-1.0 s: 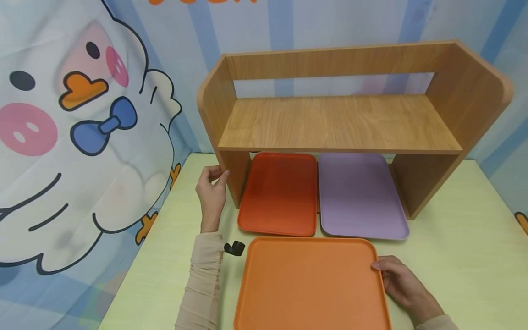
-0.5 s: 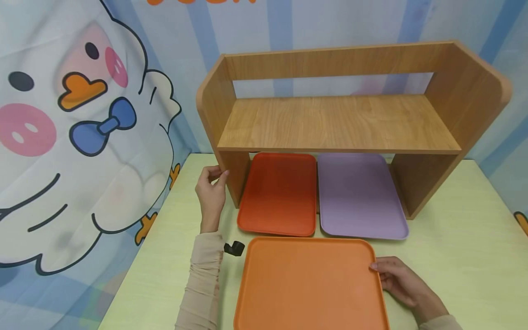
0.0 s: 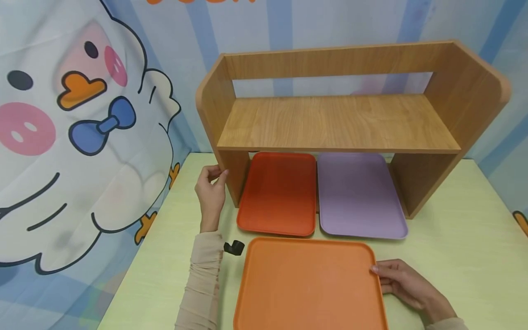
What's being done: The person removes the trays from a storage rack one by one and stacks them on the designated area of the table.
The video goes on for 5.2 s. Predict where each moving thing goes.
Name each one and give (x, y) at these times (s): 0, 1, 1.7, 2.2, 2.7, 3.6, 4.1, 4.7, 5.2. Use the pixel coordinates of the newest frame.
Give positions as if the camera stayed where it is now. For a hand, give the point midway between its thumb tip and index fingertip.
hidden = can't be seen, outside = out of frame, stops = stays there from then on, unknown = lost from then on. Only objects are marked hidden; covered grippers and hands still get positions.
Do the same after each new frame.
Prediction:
right hand: (364, 264) (362, 267) (365, 267) (364, 265) (363, 265) (368, 248) (371, 242) (371, 237) (368, 233)

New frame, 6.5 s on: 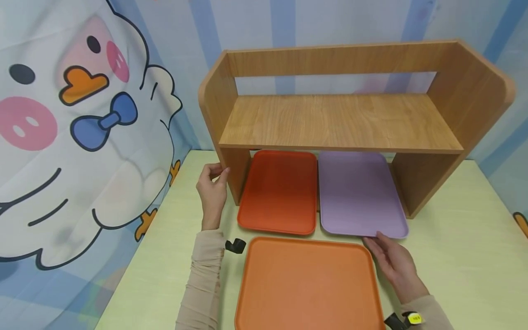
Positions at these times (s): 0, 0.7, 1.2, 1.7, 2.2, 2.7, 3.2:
purple tray: (360, 192) (360, 192) (361, 192) (363, 190) (363, 190) (361, 193) (351, 199)
right hand: (367, 227) (368, 228) (371, 228) (376, 229) (379, 229) (382, 230) (381, 234)

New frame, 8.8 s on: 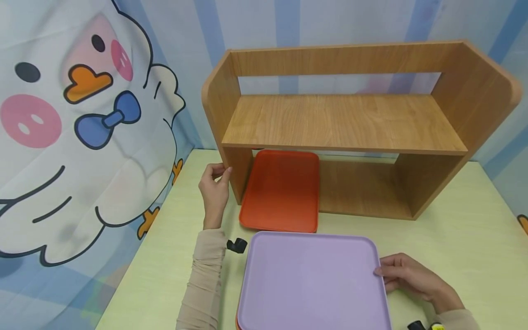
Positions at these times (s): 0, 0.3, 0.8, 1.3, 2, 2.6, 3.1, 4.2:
right hand: (366, 265) (371, 269) (370, 271) (367, 263) (357, 223) (344, 216) (336, 214) (318, 216)

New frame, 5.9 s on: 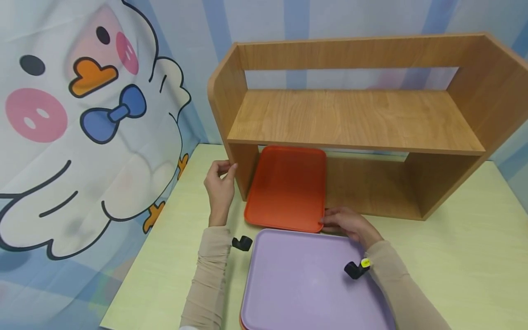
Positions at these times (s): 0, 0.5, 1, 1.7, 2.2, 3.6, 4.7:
red tray: (288, 187) (289, 186) (289, 185) (294, 181) (302, 187) (314, 205) (314, 235)
right hand: (315, 215) (316, 214) (319, 209) (329, 204) (340, 205) (361, 208) (364, 216)

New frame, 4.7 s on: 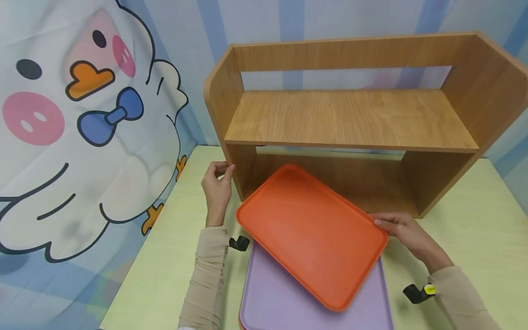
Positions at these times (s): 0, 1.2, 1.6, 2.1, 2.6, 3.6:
red tray: (312, 235) (317, 268) (320, 276) (321, 280) stops
right hand: (361, 215) (356, 223) (355, 226) (353, 228) stops

